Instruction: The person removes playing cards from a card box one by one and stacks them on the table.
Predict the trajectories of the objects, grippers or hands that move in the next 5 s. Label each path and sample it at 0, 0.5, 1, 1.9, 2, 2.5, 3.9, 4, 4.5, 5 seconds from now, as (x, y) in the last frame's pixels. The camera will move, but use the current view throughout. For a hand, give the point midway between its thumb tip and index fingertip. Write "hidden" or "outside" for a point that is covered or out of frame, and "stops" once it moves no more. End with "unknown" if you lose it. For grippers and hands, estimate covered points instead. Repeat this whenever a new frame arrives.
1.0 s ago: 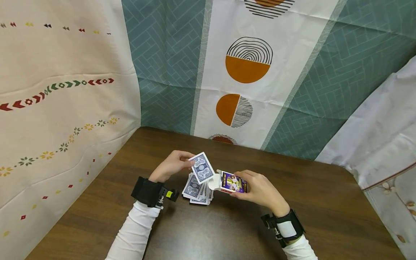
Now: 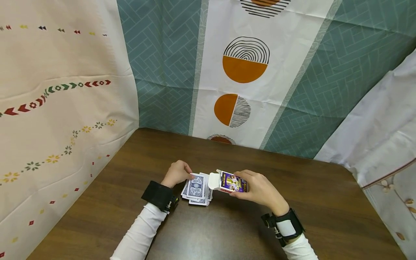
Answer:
blue-backed playing card: hidden hidden hidden hidden (215, 181) (214, 179) (198, 184) (199, 186) (196, 192) (196, 192)
left hand: (191, 177) (190, 175) (216, 183) (212, 189) (213, 188) (210, 179) (194, 171) (194, 173) (190, 175) (211, 184)

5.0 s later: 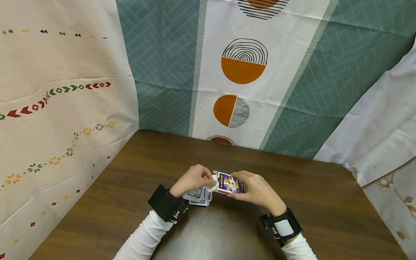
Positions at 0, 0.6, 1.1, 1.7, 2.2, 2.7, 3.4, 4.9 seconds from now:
blue-backed playing card: hidden hidden (213, 183) (207, 177) (195, 169) (193, 181) (195, 188) (195, 188)
left hand: (211, 184) (212, 187) (215, 185) (200, 175) (186, 165) (189, 172) (190, 181) unknown

